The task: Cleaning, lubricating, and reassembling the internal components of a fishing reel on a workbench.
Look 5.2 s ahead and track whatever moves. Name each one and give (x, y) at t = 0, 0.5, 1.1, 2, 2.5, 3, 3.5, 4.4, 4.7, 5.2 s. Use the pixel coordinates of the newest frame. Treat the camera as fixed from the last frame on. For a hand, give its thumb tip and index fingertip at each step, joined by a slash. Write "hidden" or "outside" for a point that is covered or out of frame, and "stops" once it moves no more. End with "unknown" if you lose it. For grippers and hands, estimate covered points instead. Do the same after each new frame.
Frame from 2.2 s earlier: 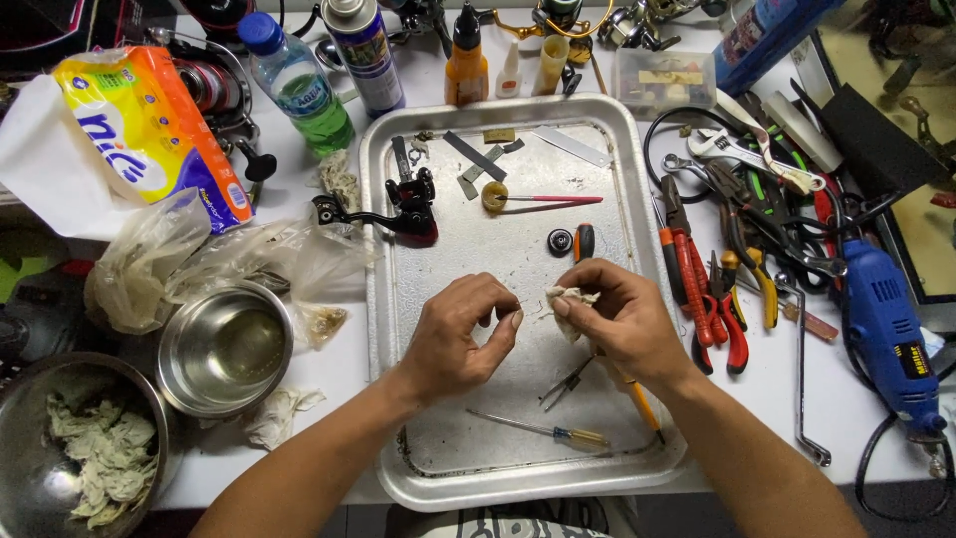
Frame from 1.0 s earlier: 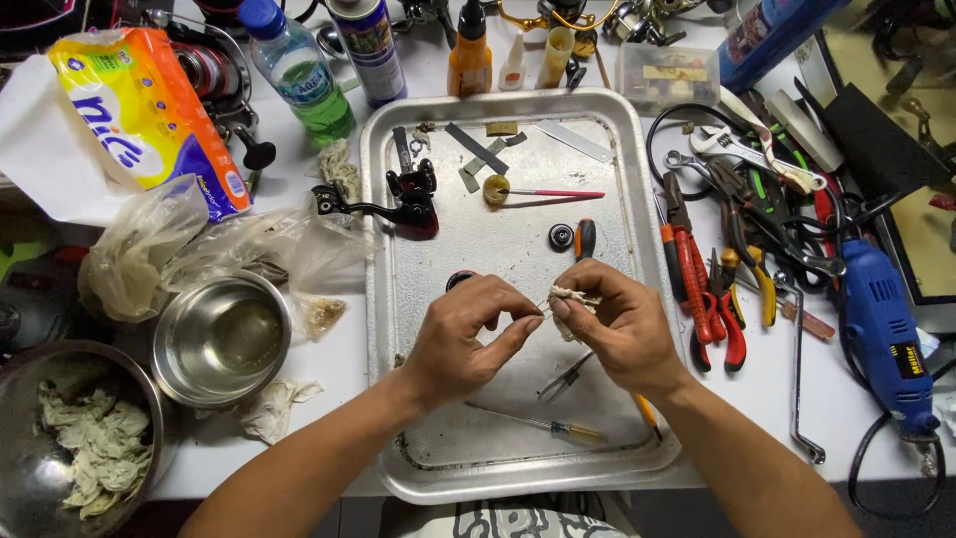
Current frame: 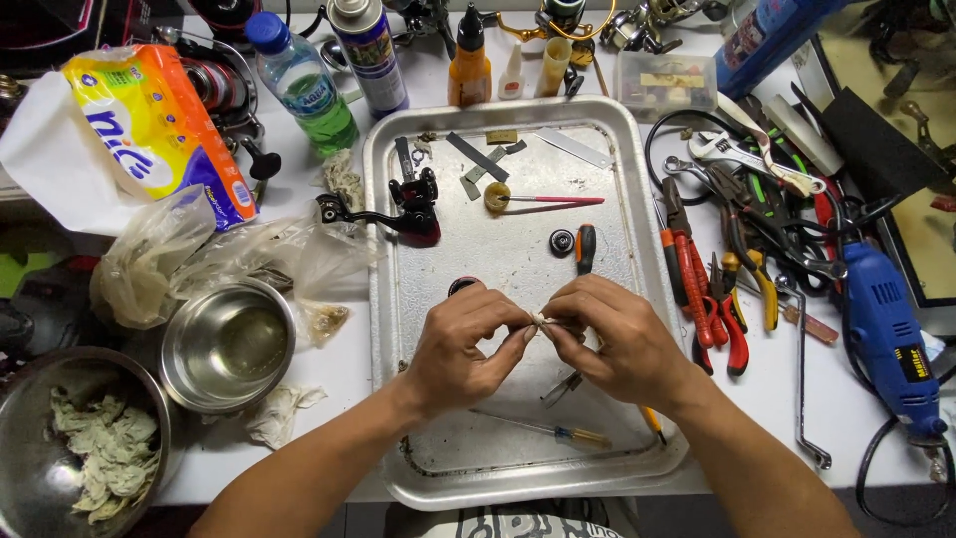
crumpled stained tissue: (538, 320) (554, 316) (568, 298) (624, 252) (625, 257) (626, 264) stops
thin wire retaining clip: (536, 310) (533, 311) (530, 306) (506, 280) (492, 272) (498, 258) (501, 295) (499, 290) hidden hidden
black and red reel spool: (463, 287) (463, 287) (463, 287) (463, 287) (463, 287) (463, 287) (476, 291) (490, 295) (485, 292) (480, 297)
left hand: (532, 328)/(537, 334) (524, 314)/(528, 321) (522, 312)/(522, 321) (492, 281)/(492, 279) (487, 275)/(475, 278) (497, 306)/(468, 238) (484, 319)/(478, 274) (499, 304)/(501, 265) (501, 308)/(501, 263) (491, 322)/(496, 269)
right hand: (548, 325)/(543, 316) (556, 311)/(544, 298) (571, 290)/(560, 286) (621, 240)/(628, 239) (523, 297)/(516, 275) (510, 255)/(509, 248) (512, 284)/(514, 284) (517, 288)/(518, 285) (515, 294)/(507, 294) (515, 296)/(505, 301)

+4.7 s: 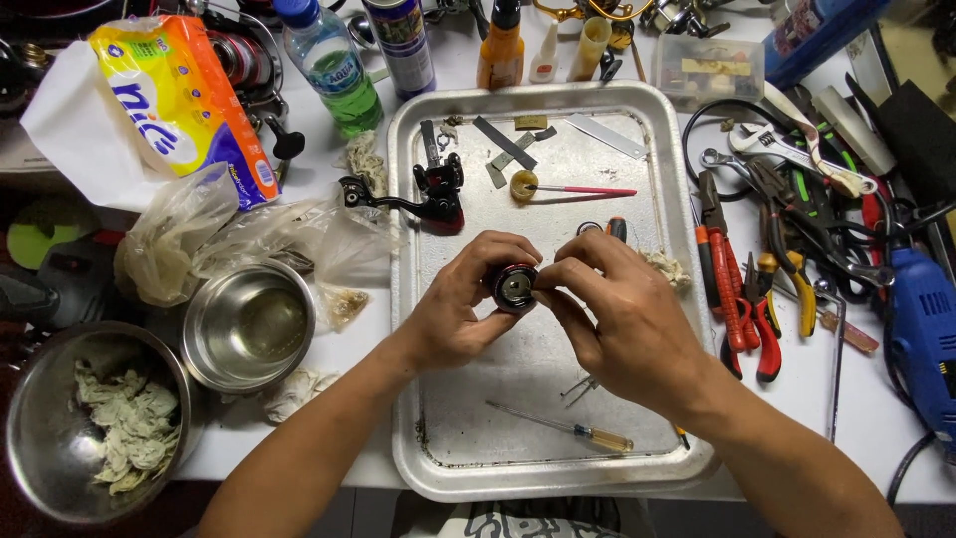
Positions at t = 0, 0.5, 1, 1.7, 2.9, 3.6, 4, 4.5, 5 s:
black and red reel spool: (514, 287) (509, 292) (517, 295) (508, 286) (516, 302) (516, 301) (530, 294) (529, 301) (527, 306)
left hand: (529, 304)/(532, 258) (518, 319)/(526, 264) (519, 308)/(535, 270) (510, 305)/(522, 261) (521, 321)/(532, 273) (525, 316)/(531, 269) (529, 317)/(545, 258) (543, 333)/(537, 282) (548, 337)/(538, 289)
right hand: (545, 291)/(537, 290) (545, 292)/(535, 298) (549, 295)/(544, 302) (526, 300)/(536, 291) (530, 312)/(545, 312) (540, 299)/(539, 308) (558, 289)/(548, 286) (548, 302)/(549, 291) (547, 296)/(557, 293)

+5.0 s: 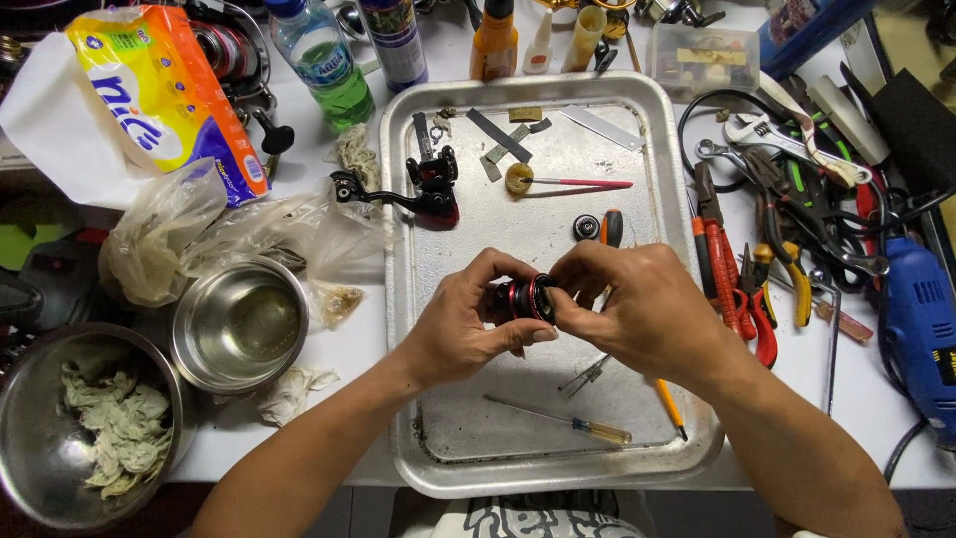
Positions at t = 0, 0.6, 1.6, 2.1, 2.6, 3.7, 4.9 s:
black and red reel spool: (524, 300) (525, 301) (521, 292) (518, 305) (488, 254) (501, 273) (508, 281)
metal tweezers: (584, 377) (584, 377) (584, 377) (584, 377) (584, 377) hidden (541, 275)
left hand: (545, 332)/(535, 283) (544, 331)/(533, 280) (502, 298)/(532, 267) (491, 290)/(542, 281) (466, 230)/(506, 235) (484, 276)/(508, 255) (516, 297)/(530, 259)
right hand: (544, 290)/(554, 287) (547, 294)/(560, 294) (566, 299)/(555, 278) (556, 323)/(547, 279) (638, 186)/(617, 183) (609, 291)/(587, 243) (548, 287)/(550, 268)

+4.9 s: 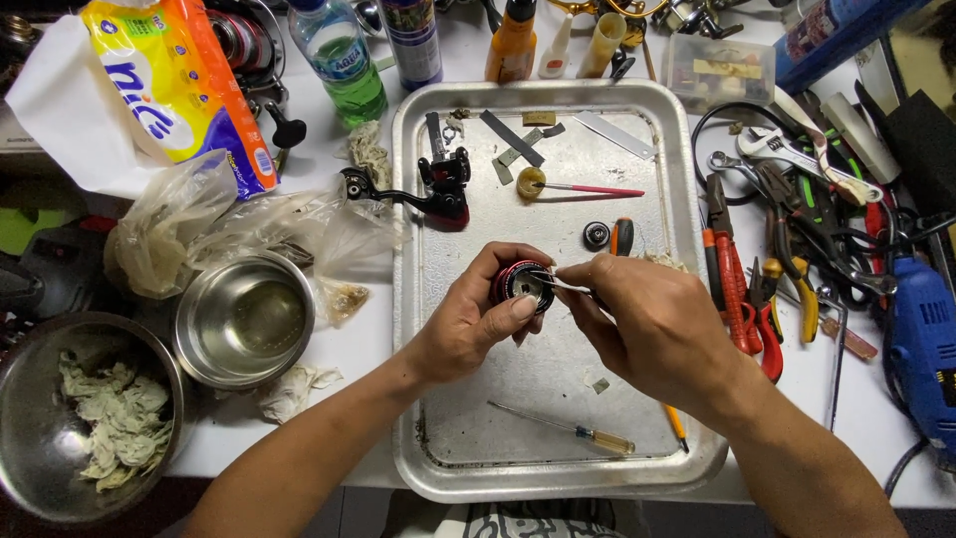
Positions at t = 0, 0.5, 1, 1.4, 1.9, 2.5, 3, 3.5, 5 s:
black and red reel spool: (524, 287) (517, 288) (516, 286) (517, 283) (523, 286) (523, 288) (518, 281) (523, 296) (517, 260)
metal tweezers: (565, 284) (542, 281) (539, 282) (549, 285) (566, 291) (564, 292) (574, 289) (557, 318) (552, 355)
left hand: (533, 304)/(546, 265) (526, 299)/(535, 269) (525, 295)/(528, 268) (524, 298)/(529, 264) (530, 312)/(533, 263) (529, 314)/(534, 266) (524, 312)/(528, 259) (526, 328)/(538, 274) (525, 281)/(523, 240)
right hand: (565, 295)/(567, 276) (564, 285)/(560, 290) (576, 290)/(558, 290) (561, 297)/(555, 277) (567, 304)/(567, 286) (568, 306)/(568, 292) (572, 303)/(579, 284) (565, 329)/(565, 317) (675, 283)/(680, 250)

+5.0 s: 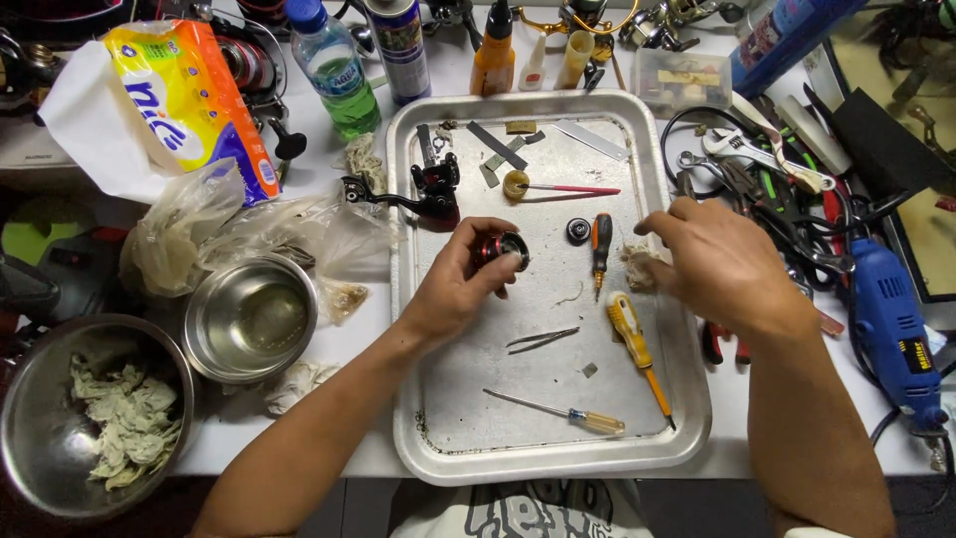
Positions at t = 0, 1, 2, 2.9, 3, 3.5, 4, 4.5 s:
crumpled stained tissue: (642, 265) (605, 268) (610, 267) (614, 297) stops
black and red reel spool: (503, 251) (489, 282) hidden (486, 284) stops
black fishing reel body: (432, 194) (432, 194) (432, 194) (432, 194) (432, 194) (431, 196) (488, 129) (424, 202)
left hand: (511, 265)/(507, 231) (509, 307)/(509, 263) (612, 272)/(643, 254) (429, 182)/(425, 177) (405, 180)/(401, 180) (444, 226)/(425, 223) (443, 220)/(431, 212) (380, 195)/(406, 165)
right hand: (649, 266)/(651, 236) (627, 276)/(611, 251) (630, 287)/(653, 235) (602, 267)/(607, 237) (531, 249)/(532, 208) (435, 175)/(457, 168) (513, 112)/(529, 114) (462, 225)/(468, 194)

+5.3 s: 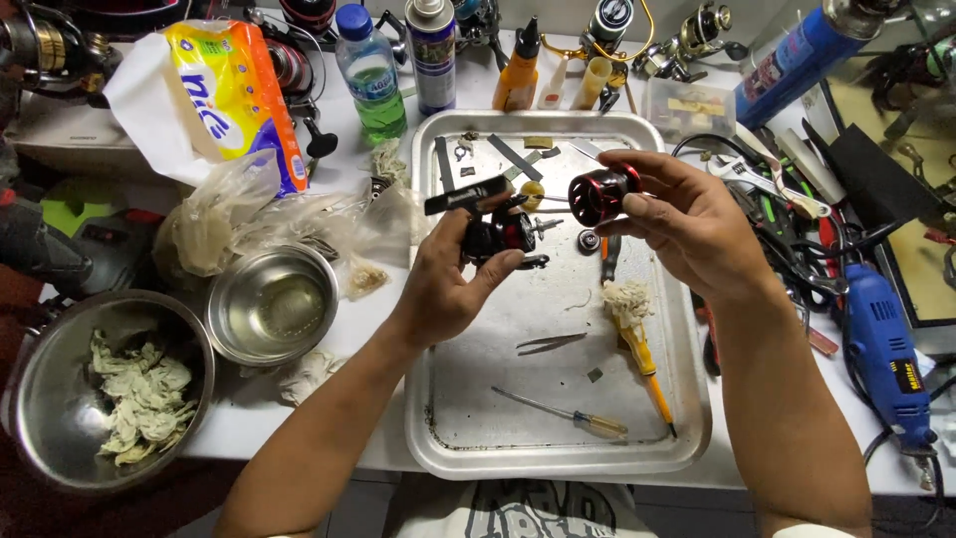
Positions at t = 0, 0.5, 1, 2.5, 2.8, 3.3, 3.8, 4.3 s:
black and red reel spool: (602, 196) (584, 221) (569, 230) (536, 228) (522, 217) (517, 213) (518, 224) (537, 237)
black fishing reel body: (493, 235) (510, 242) (518, 243) (491, 230) (476, 218) (474, 218) (473, 224) (494, 236)
left hand: (520, 253)/(507, 199) (527, 266)/(513, 198) (534, 269)/(521, 201) (517, 261)/(509, 194) (495, 246)/(493, 185) (484, 237)/(490, 177) (485, 245)/(499, 184) (513, 261)/(518, 205)
right hand: (628, 200)/(607, 153) (605, 230)/(584, 182) (578, 251)/(569, 200) (636, 262)/(608, 168) (620, 271)/(600, 189) (658, 301)/(653, 287) (595, 251)/(591, 221) (587, 254)/(578, 212)

